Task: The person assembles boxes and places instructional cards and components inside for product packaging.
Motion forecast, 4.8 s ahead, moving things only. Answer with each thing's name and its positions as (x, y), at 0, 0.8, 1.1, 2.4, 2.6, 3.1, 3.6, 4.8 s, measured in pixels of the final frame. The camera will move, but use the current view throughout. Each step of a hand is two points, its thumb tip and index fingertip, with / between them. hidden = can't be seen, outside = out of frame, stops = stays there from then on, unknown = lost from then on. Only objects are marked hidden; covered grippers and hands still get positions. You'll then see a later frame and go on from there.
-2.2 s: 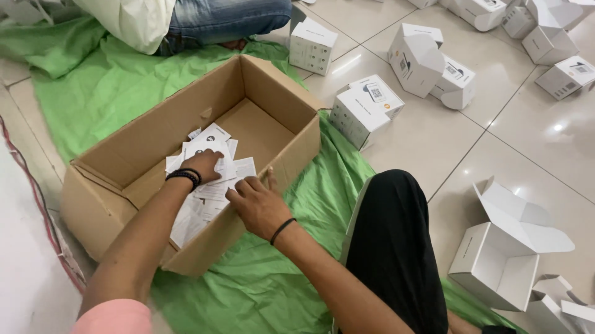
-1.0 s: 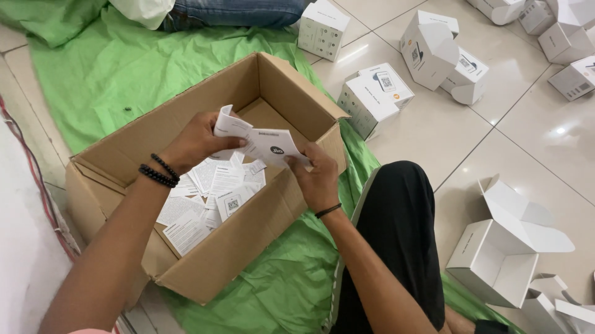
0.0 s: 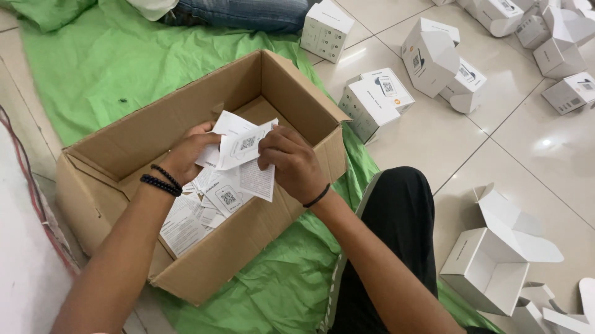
first bunch of white instruction cards: (244, 153) (252, 129) (300, 139) (525, 245) (540, 271) (491, 263) (477, 255) (524, 267)
white product box with hinged lid: (489, 263) (489, 263) (489, 263) (489, 263) (489, 263) (494, 261) (490, 257) (516, 270)
small folded white cardboard insert: (528, 317) (528, 317) (528, 317) (528, 317) (528, 317) (528, 317) (528, 317) (570, 302)
left hand: (219, 134)/(225, 126) (233, 130)/(237, 111) (249, 147)/(251, 145) (497, 196)/(497, 201) (509, 222)/(508, 227) (471, 243)/(476, 230) (459, 247)/(463, 229) (541, 321)/(580, 303)
right hand: (264, 159)/(267, 164) (265, 137)/(274, 120) (310, 138)/(309, 129) (522, 241)/(534, 229) (530, 263)/(535, 255) (492, 254)/(497, 255) (478, 246)/(486, 241) (558, 302)/(553, 296)

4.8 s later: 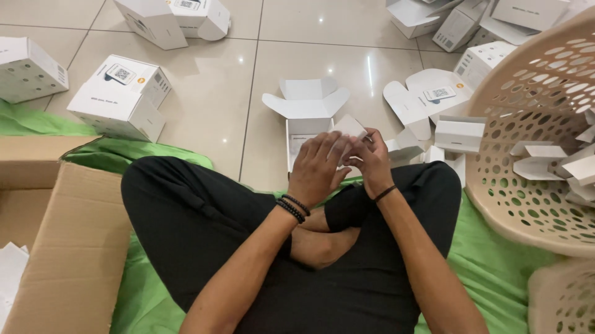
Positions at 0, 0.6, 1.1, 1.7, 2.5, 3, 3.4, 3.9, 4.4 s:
white product box with hinged lid: (307, 137) (307, 137) (307, 137) (307, 137) (307, 137) (307, 137) (307, 137) (306, 153) (300, 159)
small folded white cardboard insert: (351, 135) (314, 143) (311, 146) hidden hidden hidden hidden hidden hidden
white cardboard tray insert: (404, 148) (404, 148) (395, 148) (344, 146) (309, 156) (314, 146) (310, 144) (306, 150) (305, 152)
left hand: (347, 168)/(345, 135) (300, 137)/(309, 123) (293, 140)/(301, 132) (325, 163)/(357, 133) (309, 179)/(301, 130) (307, 158)/(286, 112) (299, 161)/(286, 119) (296, 163)/(284, 125) (289, 168)/(291, 131)
right hand: (354, 138)/(357, 132) (343, 151)/(340, 149) (382, 161)/(377, 150) (357, 135)/(353, 121) (329, 135)/(337, 121) (338, 139)/(343, 120) (331, 136)/(338, 119) (323, 152)/(333, 130) (317, 181)/(327, 141)

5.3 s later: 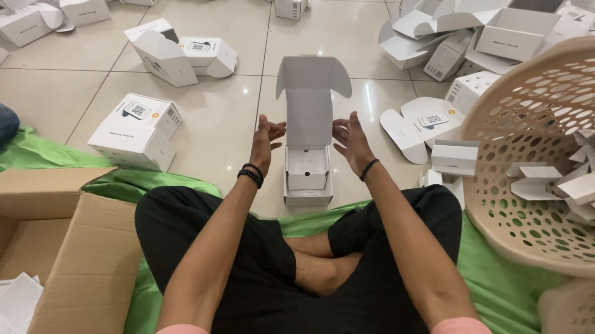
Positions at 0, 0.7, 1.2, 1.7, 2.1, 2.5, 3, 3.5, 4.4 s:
white product box with hinged lid: (308, 167) (306, 170) (304, 167) (315, 170) (315, 176) (316, 176) (317, 176) (321, 160) outside
left hand: (261, 116)/(284, 133) (265, 133)/(274, 132) (293, 185)/(292, 160) (292, 151)/(291, 139) (286, 144)/(286, 144) (291, 149)/(290, 147) (300, 165)/(286, 152) (300, 178)/(304, 152) (288, 154)/(286, 143)
right hand: (355, 112)/(332, 123) (361, 140)/(351, 132) (317, 189)/(319, 157) (348, 155)/(348, 141) (350, 153)/(344, 147) (356, 151)/(343, 153) (337, 165)/(343, 158) (337, 178)/(337, 168) (312, 159)/(310, 141)

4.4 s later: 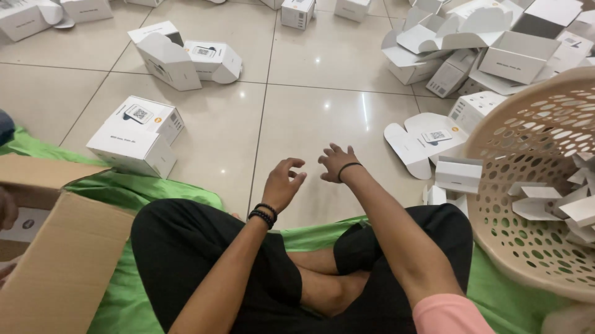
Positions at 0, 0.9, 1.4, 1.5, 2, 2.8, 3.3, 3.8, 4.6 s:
white product box with hinged lid: (459, 122) (456, 122) (461, 124) (455, 124) (394, 118) (338, 181) (330, 185) (336, 188) (336, 188)
second bunch of white instruction cards: hidden hidden hidden hidden hidden (35, 238) (35, 238) (35, 238) (101, 238)
left hand: (303, 173)/(300, 162) (348, 198)/(347, 188) (345, 194)/(344, 193) (343, 195)/(342, 193) (332, 178)/(321, 172) (319, 189)/(316, 191) (312, 191)/(289, 162) outside (111, 246)/(109, 232)
right hand: (324, 178)/(321, 160) (419, 177)/(426, 159) (411, 164)/(416, 162) (412, 145)/(416, 145) (425, 81)/(430, 80) (342, 192)/(342, 183) (320, 180)/(318, 173) (132, 292)/(119, 282) (134, 284)/(125, 277)

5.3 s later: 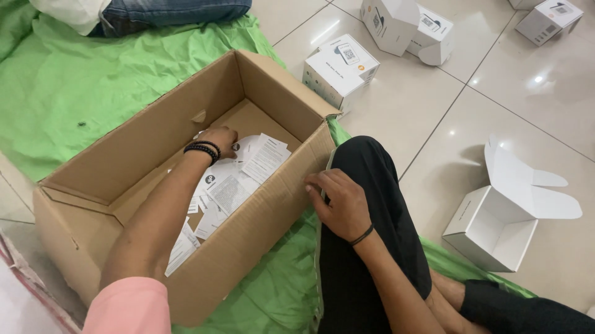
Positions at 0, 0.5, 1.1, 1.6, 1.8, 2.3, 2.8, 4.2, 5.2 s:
white product box with hinged lid: (494, 223) (494, 223) (494, 223) (494, 223) (494, 223) (494, 223) (494, 223) (494, 223) (467, 217)
second bunch of white instruction cards: (236, 148) (296, 146) (331, 163) (332, 162) (333, 162) (322, 160) (340, 163) (514, 215) (455, 222)
left hand: (235, 155)/(235, 137) (284, 161)/(284, 162) (277, 173)/(260, 147) (248, 128)/(249, 117) (234, 126)/(240, 119) (305, 179)/(311, 173) (224, 131)/(228, 122) (493, 214)/(493, 209) (448, 229)/(445, 201)
right hand: (310, 188)/(309, 182) (304, 181)/(313, 170) (331, 169)/(325, 168) (332, 169)/(327, 166) (333, 168)/(327, 166) (329, 169)/(321, 168) (337, 172)/(337, 150) (508, 216)/(518, 210) (478, 227)/(499, 215)

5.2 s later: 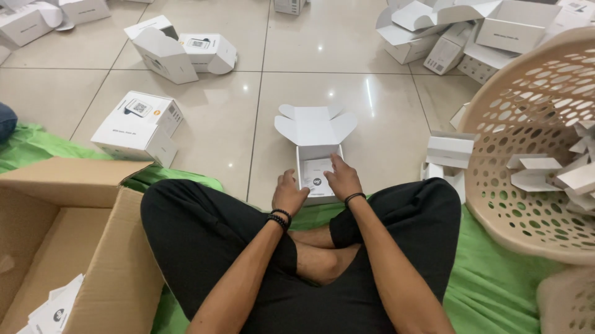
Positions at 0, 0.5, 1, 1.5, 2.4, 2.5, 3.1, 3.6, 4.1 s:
small folded white cardboard insert: (534, 173) (534, 173) (522, 165) (509, 151) (308, 162) (307, 164) (309, 164) (306, 164) (313, 168)
left hand: (307, 190)/(293, 171) (419, 194)/(420, 166) (467, 188)/(473, 169) (393, 152)/(392, 134) (300, 161)/(305, 154) (302, 167)/(305, 159) (303, 183)/(293, 171) stops
right hand: (326, 172)/(332, 153) (454, 170)/(462, 160) (498, 177)/(513, 173) (505, 173)/(520, 171) (312, 173)/(310, 141) (315, 169)/(310, 148) (314, 167)/(309, 155) (316, 162)/(311, 154) (327, 163)/(321, 163)

